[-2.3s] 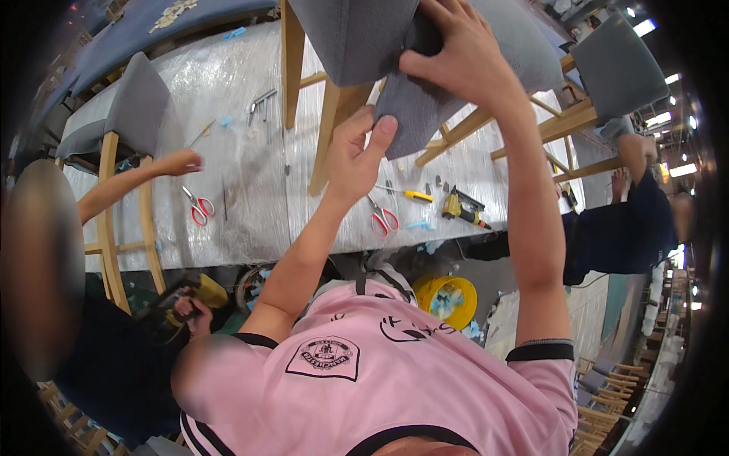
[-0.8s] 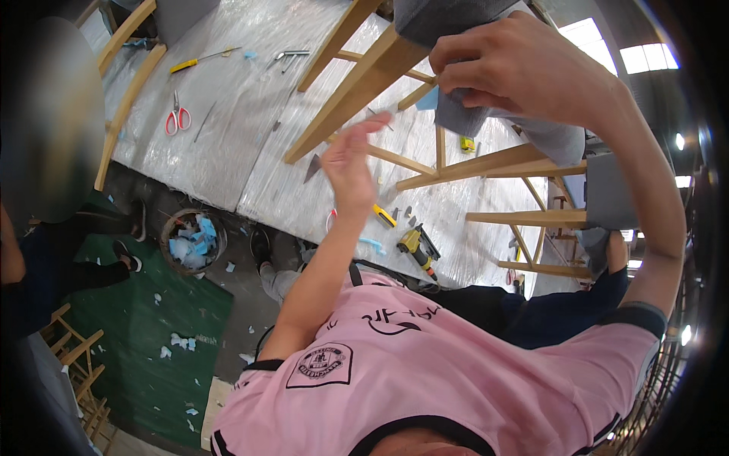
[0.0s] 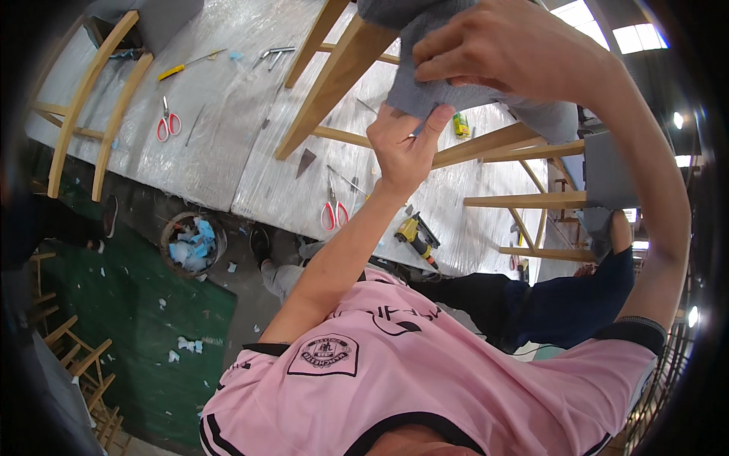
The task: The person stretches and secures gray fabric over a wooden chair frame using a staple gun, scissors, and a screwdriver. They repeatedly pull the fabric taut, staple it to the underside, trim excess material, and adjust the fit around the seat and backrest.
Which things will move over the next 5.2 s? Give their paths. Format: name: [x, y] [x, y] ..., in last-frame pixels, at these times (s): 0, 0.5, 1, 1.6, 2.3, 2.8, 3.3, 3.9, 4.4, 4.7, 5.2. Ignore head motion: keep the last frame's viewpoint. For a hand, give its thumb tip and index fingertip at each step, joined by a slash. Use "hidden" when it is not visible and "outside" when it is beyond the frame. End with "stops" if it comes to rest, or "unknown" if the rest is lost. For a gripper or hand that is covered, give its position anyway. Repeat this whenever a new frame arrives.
left hand: [450, 111]/[432, 125] [442, 107]/[415, 107] [446, 122]/[423, 127] [475, 128]/[449, 132] [421, 108]/[400, 120] [389, 96]/[371, 107] [411, 85]/[385, 88] [398, 78]/[371, 91] [397, 77]/[376, 80] [403, 78]/[380, 83] [395, 92]/[378, 91]
right hand: [467, 83]/[453, 67] [448, 73]/[432, 68] [490, 88]/[494, 55] [493, 21]/[472, 17] [470, 43]/[453, 39] [524, 6]/outside outside [533, 59]/[545, 54] [491, 10]/[500, 0] outside outside

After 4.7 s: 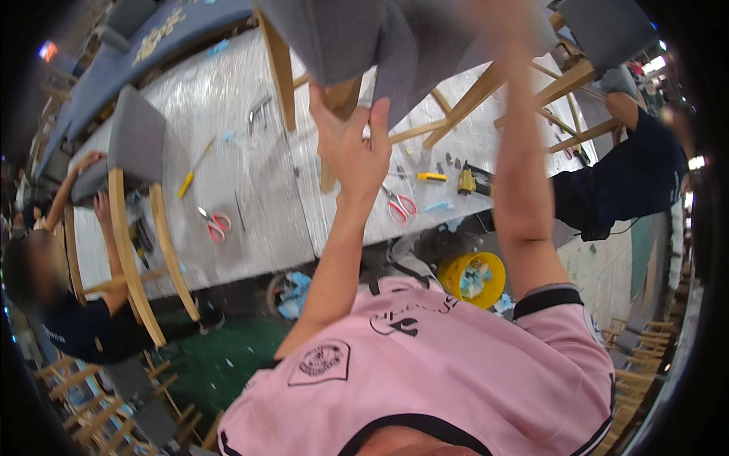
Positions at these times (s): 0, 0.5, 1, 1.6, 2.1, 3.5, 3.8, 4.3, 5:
left hand: [387, 101]/[370, 112] [388, 113]/[374, 119] [412, 114]/[419, 109] [402, 115]/[428, 111] [422, 111]/[404, 112] [387, 117]/[381, 125] [387, 113]/[379, 120] [380, 113]/[371, 118] [408, 50]/[269, 45]
right hand: outside outside outside [416, 98]/[427, 83] [415, 94]/[378, 98] outside [420, 105]/[418, 95] [391, 97]/[369, 99] [371, 101]/[355, 102]

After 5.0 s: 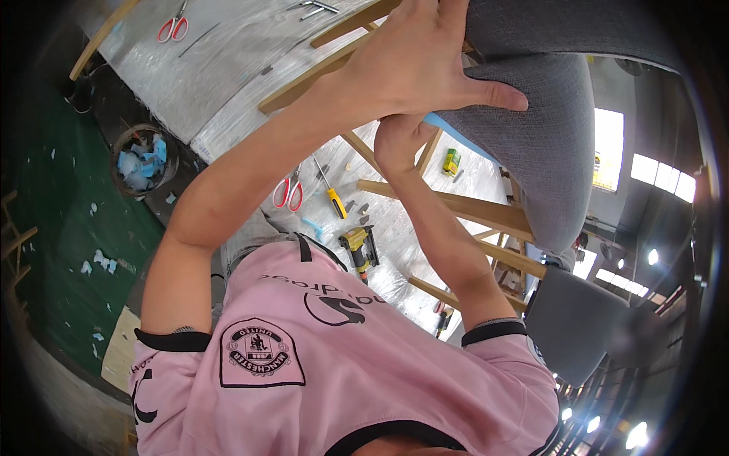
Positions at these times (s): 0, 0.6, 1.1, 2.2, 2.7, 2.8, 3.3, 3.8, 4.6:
gray upholstered wooden chair: [501, 97] [501, 97] [501, 97] [543, 39] [520, 27] [530, 35] [554, 71] [568, 77] [568, 77]
yellow and black staple gun: [359, 246] [359, 246] [359, 246] [359, 246] [359, 246] [359, 246] [359, 246] [359, 246] [426, 209]
left hand: [521, 107]/outside [513, 84]/outside outside [485, 5]/outside [448, 4]/outside [446, 1]/outside outside outside [481, 9]/outside
right hand: [420, 92]/[405, 78] [432, 74]/[409, 67] [471, 31]/[471, 33] [508, 16]/[507, 28] [512, 25]/[511, 42] [509, 20]/[507, 37] [325, 223]/[314, 223] [354, 235]/[334, 241] [418, 174]/[441, 184]

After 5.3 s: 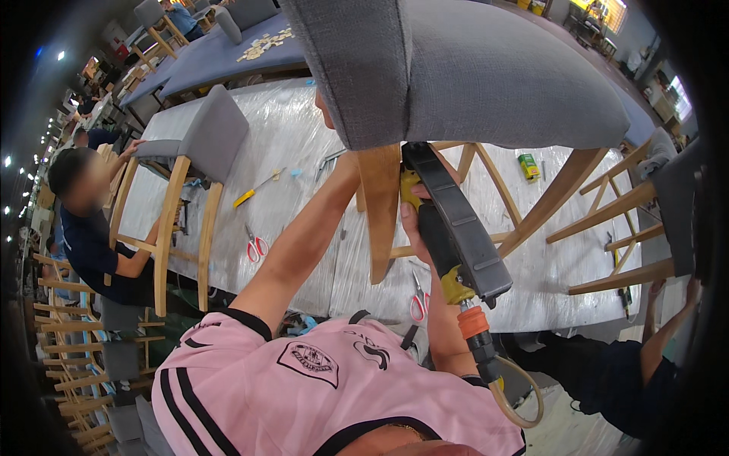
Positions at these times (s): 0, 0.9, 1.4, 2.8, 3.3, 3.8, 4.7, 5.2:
gray upholstered wooden chair: [456, 114] [456, 114] [464, 145] [477, 103] stops
yellow and black staple gun: [450, 228] [437, 221] [488, 323] [496, 306] stops
yellow-handled screwdriver: [419, 266] [419, 266] hidden [502, 268] [498, 150] [505, 142] [507, 123] [509, 104]
left hand: [394, 105]/[368, 73] [360, 103]/[336, 75] [377, 73]/[289, 60] [415, 88]/[409, 96] [414, 94]/[406, 106] [420, 79]/[409, 92] [418, 78]/[402, 93] [422, 85]/[405, 98]
right hand: [404, 204]/[423, 160] [402, 196]/[416, 157] [470, 314]/[478, 306] [517, 285]/[515, 276] [522, 175]/[513, 161] [524, 168]/[520, 151] [520, 143]/[521, 130] [518, 122]/[521, 105]

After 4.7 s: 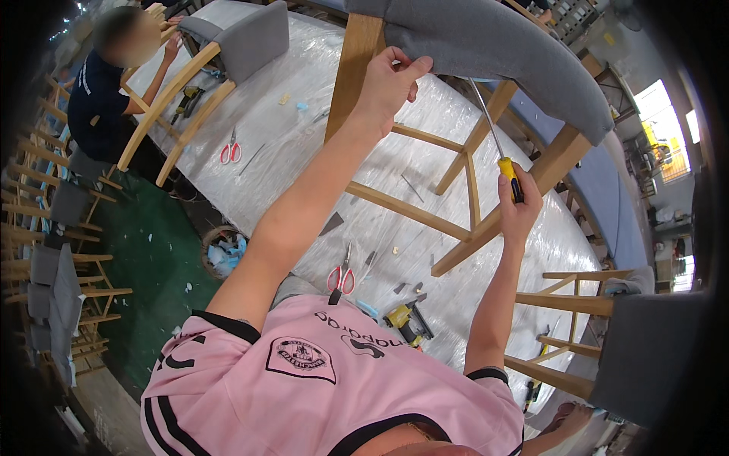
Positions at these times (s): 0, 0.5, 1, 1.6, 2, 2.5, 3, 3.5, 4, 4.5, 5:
gray upholstered wooden chair: [461, 68] [461, 68] [455, 84] [445, 80] [444, 85] [438, 85] [433, 86] [441, 75] [419, 39] [428, 43] [439, 66]
yellow-handled screwdriver: [499, 150] [508, 131] [514, 149] [499, 153] [492, 166] [499, 172] [512, 175] [584, 279] outside outside [476, 1]
left hand: [432, 61]/[412, 66] [431, 67]/[412, 72] [415, 46]/outside [421, 46]/outside [416, 51]/outside [417, 61]/outside [416, 64]/outside [412, 28]/outside [419, 12]/outside [425, 21]/outside [425, 52]/[369, 0]
right hand: [501, 174]/[510, 165] [508, 153]/[520, 140] [510, 165]/[524, 152] [496, 169]/[508, 155] [488, 184]/[502, 169] [492, 188]/[508, 173] [504, 189]/[519, 175] [555, 262]/[569, 254] outside outside [477, 15]/[501, 7]

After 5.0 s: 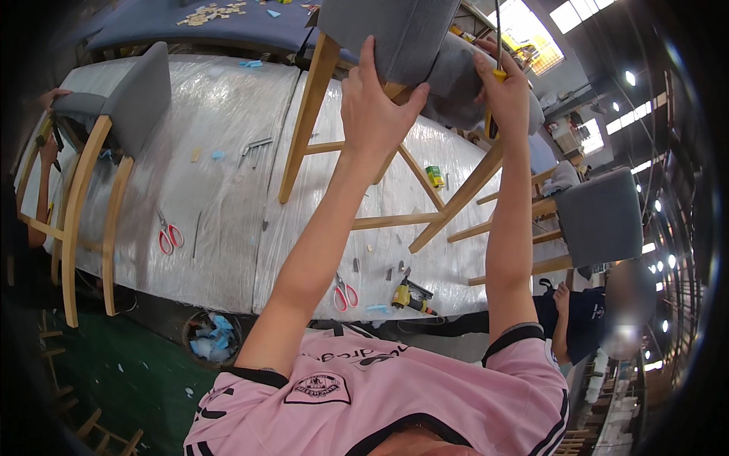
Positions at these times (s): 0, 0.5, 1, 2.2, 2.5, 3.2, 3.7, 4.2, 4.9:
gray upholstered wooden chair: [410, 91] [418, 111] [418, 98] [403, 89] stops
yellow-handled screwdriver: [498, 68] [488, 92] [509, 195] [495, 159] [504, 155] [535, 139] [449, 225] [398, 268] hidden
left hand: [431, 94]/[365, 39] [442, 102]/[374, 50] [413, 79]/[346, 37] [497, 68]/[482, 48] unknown
right hand: [472, 61]/[478, 47] [440, 84]/[469, 64] [517, 173]/[520, 164] [507, 185]/[496, 169] [516, 180]/[511, 161] [556, 147]/[553, 128] unknown

